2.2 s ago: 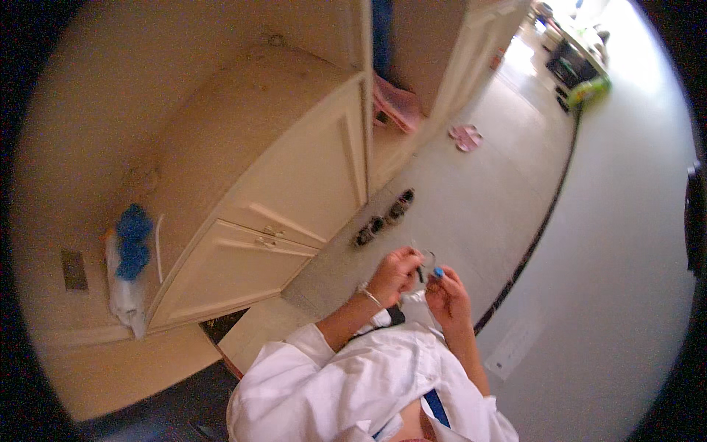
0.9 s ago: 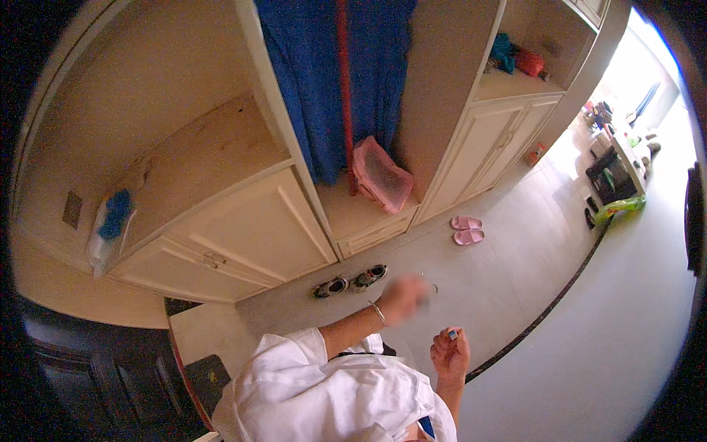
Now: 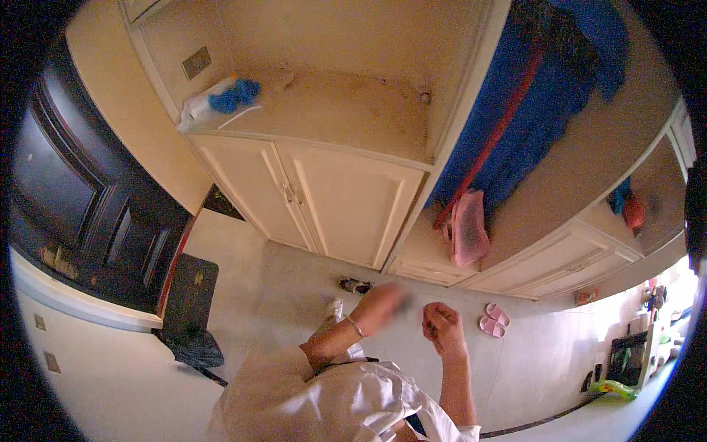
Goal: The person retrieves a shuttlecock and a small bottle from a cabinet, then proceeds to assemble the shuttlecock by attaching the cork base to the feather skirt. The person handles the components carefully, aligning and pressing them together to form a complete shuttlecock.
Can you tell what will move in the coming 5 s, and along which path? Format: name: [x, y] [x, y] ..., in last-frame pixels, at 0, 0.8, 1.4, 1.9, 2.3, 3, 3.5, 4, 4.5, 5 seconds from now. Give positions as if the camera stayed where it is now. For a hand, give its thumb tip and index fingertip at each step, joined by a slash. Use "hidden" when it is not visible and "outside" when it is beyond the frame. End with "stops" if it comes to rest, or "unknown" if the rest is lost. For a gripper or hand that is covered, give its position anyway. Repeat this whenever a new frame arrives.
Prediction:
white shuttlecock: [424, 96] [424, 96] [418, 92] [367, 101] [370, 141] [360, 138] [355, 156] [366, 178] [348, 211] [344, 219]
key ring with small black tool: [404, 302] hidden hidden hidden [317, 244] [318, 249] [325, 246] [333, 243] stops
small blue-capped bottle: hidden hidden hidden hidden hidden [358, 175] [364, 185] [369, 210] hidden hidden
left hand: [399, 311]/[402, 303] [292, 238]/[294, 237] [299, 242]/[294, 238] [308, 248]/[306, 248] [315, 242]/[314, 246] [314, 242]/[312, 245] [322, 240]/[321, 246] [333, 237]/[332, 241] [333, 231]/[332, 238] [333, 229]/[331, 237]
right hand: [429, 309]/[425, 314] [423, 98]/[428, 99] [420, 94]/[429, 90] [365, 113]/[376, 96] [359, 148]/[363, 133] [363, 153]/[349, 155] [368, 163]/[350, 167] [380, 186]/[355, 194] [347, 224]/[344, 220] [342, 233]/[341, 226]

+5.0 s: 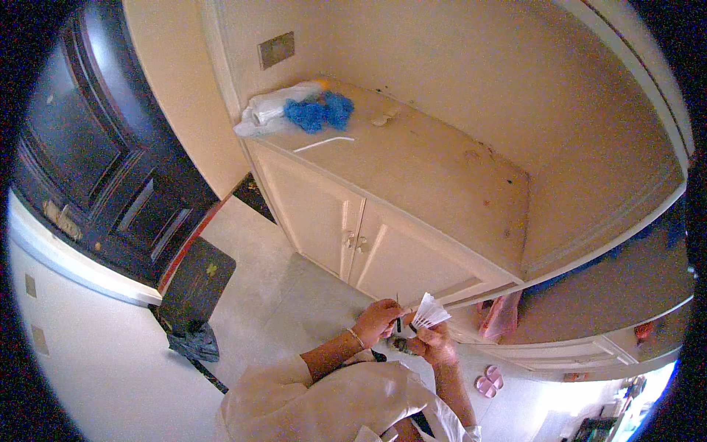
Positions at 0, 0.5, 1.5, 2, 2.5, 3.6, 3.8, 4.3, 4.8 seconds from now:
white shuttlecock: [426, 315] [422, 328] [484, 435] [513, 441] [542, 439] outside [579, 440] [590, 428] [590, 426]
key ring with small black tool: [399, 319] [402, 324] [463, 420] [495, 423] [528, 419] hidden hidden hidden hidden
left hand: [403, 309]/[398, 316] [407, 320]/[402, 325] [467, 417]/[463, 418] [498, 421]/[495, 420] [531, 417]/[529, 416] [558, 439]/[561, 437] [567, 434]/[568, 434] [573, 423]/[574, 420] [583, 422]/[579, 426]
right hand: [420, 329]/[417, 315] [410, 338]/[410, 331] outside/[473, 438] outside/[501, 441] [538, 438]/[535, 435] outside outside/[574, 441] [586, 432]/[585, 429] [584, 433]/[583, 431]

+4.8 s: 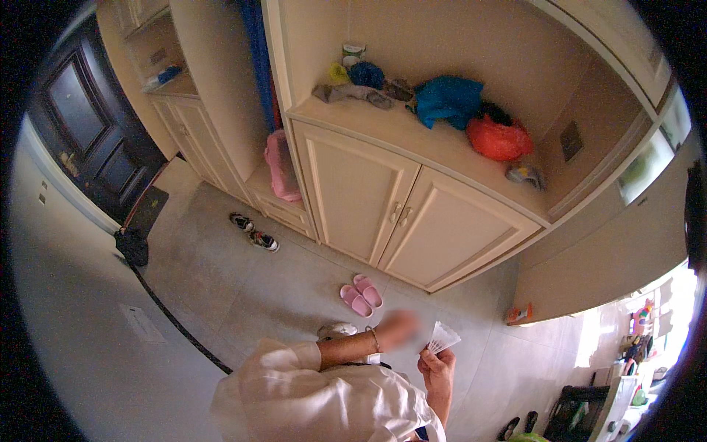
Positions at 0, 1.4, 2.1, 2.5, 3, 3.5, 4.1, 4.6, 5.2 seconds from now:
white shuttlecock: [442, 338] [444, 337] [471, 332] [476, 321] [474, 319] [474, 323] [475, 336] [469, 326] [448, 314]
key ring with small black tool: hidden [418, 329] [415, 330] [408, 329] [408, 331] [409, 334] [408, 337] [411, 332] [404, 323]
left hand: [421, 326]/[416, 332] [421, 324]/[417, 329] [417, 326]/[413, 326] [407, 334]/[405, 331] [405, 334]/[403, 332] [410, 329]/[406, 331] [408, 336]/[404, 337] [411, 336]/[406, 334] [406, 319]/[398, 322]
right hand: [426, 351]/[427, 347] [426, 352]/[426, 348] [450, 336]/[456, 325] [459, 327]/[456, 327] [466, 327]/[456, 324] [469, 331]/[457, 328] [473, 343]/[463, 333] [466, 336]/[458, 327] [434, 326]/[434, 321]

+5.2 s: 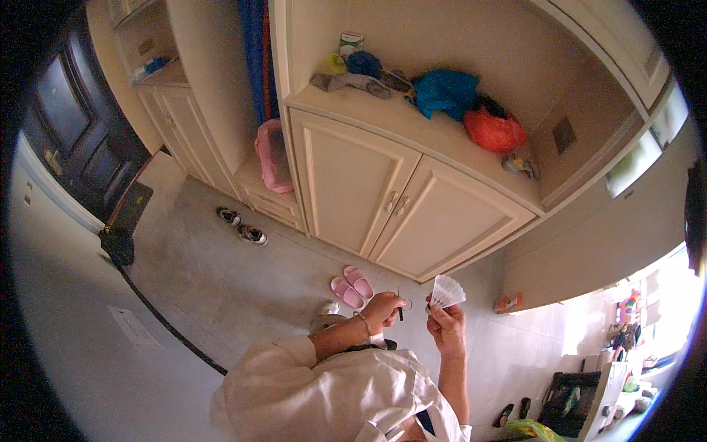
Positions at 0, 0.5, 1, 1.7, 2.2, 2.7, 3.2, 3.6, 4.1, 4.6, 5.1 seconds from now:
white shuttlecock: [445, 294] [430, 267] [377, 123] [333, 72] [339, 73] [363, 42] [335, 103] [336, 123] [325, 133] [322, 127] [339, 143]
yellow shuttlecock with blue base: [335, 63] [335, 63] [335, 63] [335, 63] [341, 66] [346, 51] [315, 118] [319, 139] [312, 150] [317, 144] [323, 142]
key ring with small black tool: [402, 306] hidden hidden hidden [271, 226] [275, 213] [296, 154] [301, 161] [306, 154] [310, 148] [314, 142]
small blue-capped bottle: hidden [442, 282] hidden hidden hidden hidden hidden hidden hidden [339, 138] hidden
left hand: [404, 303]/[396, 306] [376, 310]/[372, 307] [327, 229]/[328, 231] [272, 230]/[269, 220] [268, 226]/[266, 230] [275, 213]/[273, 216] [293, 147]/[293, 156] [303, 144]/[304, 151] [306, 155]/[309, 162] [312, 153]/[316, 158] [311, 139]/[310, 147]
right hand: [434, 306]/[433, 302] [420, 281]/[425, 268] [384, 132]/[383, 114] [345, 73]/[339, 65] [349, 76]/[347, 70] [356, 53]/[358, 53] [331, 115]/[333, 120] [328, 137]/[328, 135] [316, 150]/[317, 140] [326, 119]/[325, 123] [333, 140]/[330, 141]

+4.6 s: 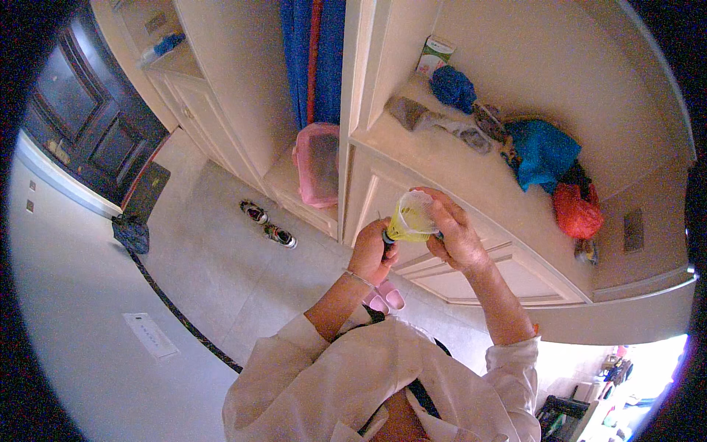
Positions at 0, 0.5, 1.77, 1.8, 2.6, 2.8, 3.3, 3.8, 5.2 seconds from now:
white shuttlecock: [416, 212] [431, 228] [411, 230] [411, 229] [422, 228] [422, 226] [409, 216] [421, 216] [439, 269]
yellow shuttlecock with blue base: [402, 227] [409, 224] [399, 226] [399, 225] [409, 225] [410, 226] [399, 225] [403, 224] [427, 265]
key ring with small black tool: [387, 222] [393, 213] hidden hidden hidden hidden hidden hidden [373, 257]
left hand: [386, 220]/[392, 229] [390, 208]/[387, 219] [391, 215]/[392, 222] [392, 217]/[394, 224] [401, 223]/[404, 228] [398, 222]/[404, 230] [389, 226]/[393, 230] [387, 222]/[391, 228] [372, 252]/[369, 258]
right hand: [428, 210]/[416, 197] [424, 226]/[416, 216] [416, 232]/[419, 211] [418, 234]/[421, 209] [416, 248]/[433, 206] [418, 245]/[431, 210] [423, 235]/[429, 210] [422, 233]/[420, 228] [434, 274]/[432, 276]

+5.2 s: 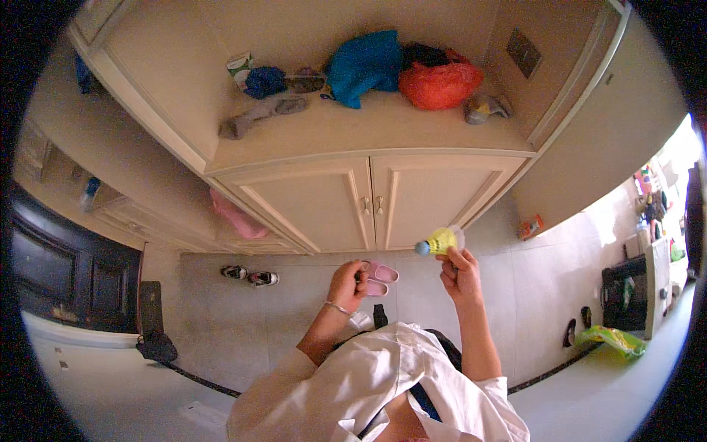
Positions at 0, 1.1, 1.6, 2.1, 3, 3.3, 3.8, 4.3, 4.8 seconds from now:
white shuttlecock: [455, 239] [471, 257] [476, 251] [480, 249] [483, 272] [485, 277] [511, 274] [539, 262] [578, 273]
yellow shuttlecock with blue base: [439, 242] [460, 259] [461, 255] [464, 257] [472, 272] [474, 277] [500, 272] [529, 259] [571, 271]
key ring with small black tool: [365, 267] [439, 242] [443, 246] [443, 244] [443, 248] [450, 253] [494, 253] [535, 230] [582, 248]
small blue-capped bottle: hidden [472, 284] [476, 284] [483, 280] [479, 293] [478, 299] [504, 296] [531, 283] [571, 293]
left hand: [359, 262]/[361, 271] [439, 235]/[435, 245] [442, 239]/[439, 249] [442, 236]/[441, 247] [442, 241]/[443, 250] [449, 247]/[450, 256] [496, 243]/[492, 253] [539, 224]/[536, 233] [585, 241]/[582, 249]
right hand: [453, 249]/[451, 251] [473, 266]/[474, 271] [477, 261]/[475, 266] [480, 259]/[479, 264] [482, 276]/[480, 279] [482, 283]/[480, 284] [508, 279]/[506, 281] [536, 268]/[533, 268] [576, 278]/[574, 280]

